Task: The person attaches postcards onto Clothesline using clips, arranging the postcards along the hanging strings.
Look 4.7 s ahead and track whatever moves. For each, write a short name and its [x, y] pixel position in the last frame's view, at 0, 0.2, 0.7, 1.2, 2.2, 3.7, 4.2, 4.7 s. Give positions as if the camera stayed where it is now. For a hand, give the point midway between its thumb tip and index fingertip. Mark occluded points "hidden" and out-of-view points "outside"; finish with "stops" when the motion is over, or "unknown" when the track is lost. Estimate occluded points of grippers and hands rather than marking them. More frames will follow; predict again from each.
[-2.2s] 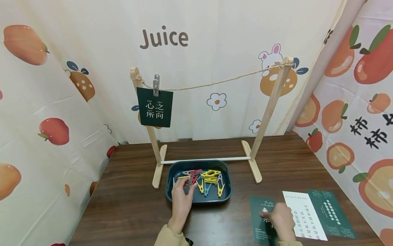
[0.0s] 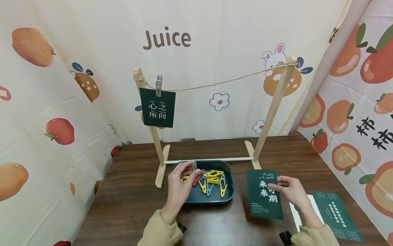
green postcard with 未来可期 text: [264, 194] [260, 188] [249, 177] [238, 169] [222, 150] [205, 128] [202, 122] [200, 118]
gray clip: [195, 166] [196, 163] [198, 156] [200, 145] [196, 120] [193, 88] [192, 79] [191, 77]
left hand: [197, 168] [199, 165] [200, 157] [202, 146] [199, 119] [195, 83] [194, 73] [193, 70]
right hand: [271, 186] [268, 181] [258, 169] [247, 162] [229, 143] [213, 121] [210, 115] [209, 110]

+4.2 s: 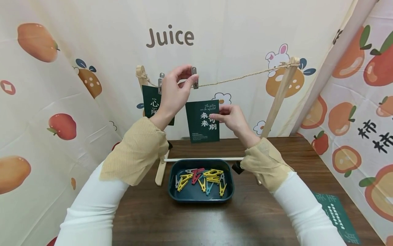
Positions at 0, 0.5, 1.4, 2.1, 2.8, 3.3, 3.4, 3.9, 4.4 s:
green postcard with 未来可期 text: [203, 121] [202, 116] [198, 111] [197, 110] stops
right hand: [211, 114] [210, 109] [206, 103] [205, 101] stops

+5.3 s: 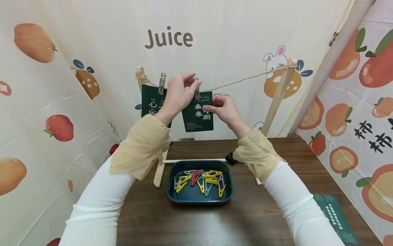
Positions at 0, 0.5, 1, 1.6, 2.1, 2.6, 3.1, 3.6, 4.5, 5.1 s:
left hand: [198, 76] [193, 71] [189, 86] [191, 116] [195, 142] [196, 160] [196, 170] [196, 174] [197, 174] [195, 176]
right hand: [205, 105] [209, 108] [219, 114] [224, 135] [223, 154] [225, 166] [229, 172] stops

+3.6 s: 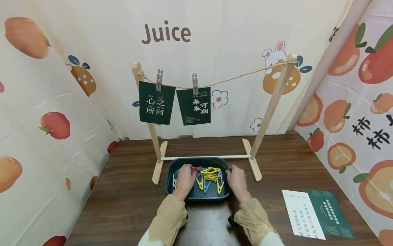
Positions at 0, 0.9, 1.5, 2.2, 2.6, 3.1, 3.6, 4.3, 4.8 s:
right hand: [228, 172] [228, 172] [228, 172] [228, 172] [228, 172] [228, 172] [228, 172] [245, 183] [271, 192]

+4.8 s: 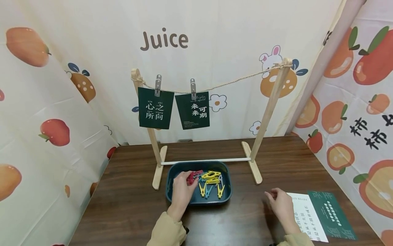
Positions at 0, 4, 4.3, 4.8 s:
white postcard: [305, 217] [282, 208] [279, 199] [273, 185]
red clip: [191, 178] [205, 167] [208, 161] [217, 152]
left hand: [196, 176] [210, 168] [214, 163] [221, 153]
right hand: [271, 195] [295, 204] [291, 195] [286, 182]

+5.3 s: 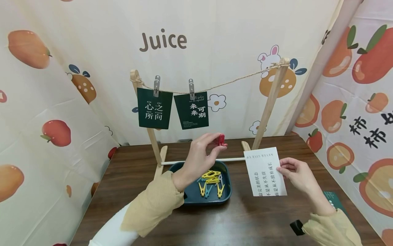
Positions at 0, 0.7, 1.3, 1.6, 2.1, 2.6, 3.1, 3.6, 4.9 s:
white postcard: [265, 172] [258, 157] [252, 144] [250, 139] [246, 132] [241, 124] [236, 116] [232, 112] [229, 106]
red clip: [221, 141] [221, 120] [221, 100] [221, 91] [222, 78] [223, 71] [222, 68] [223, 69] [226, 71]
left hand: [225, 142] [225, 120] [226, 97] [227, 86] [226, 73] [226, 65] stops
right hand: [279, 168] [273, 152] [267, 139] [265, 135] [260, 127] [255, 119] [250, 112] [247, 106] [243, 101]

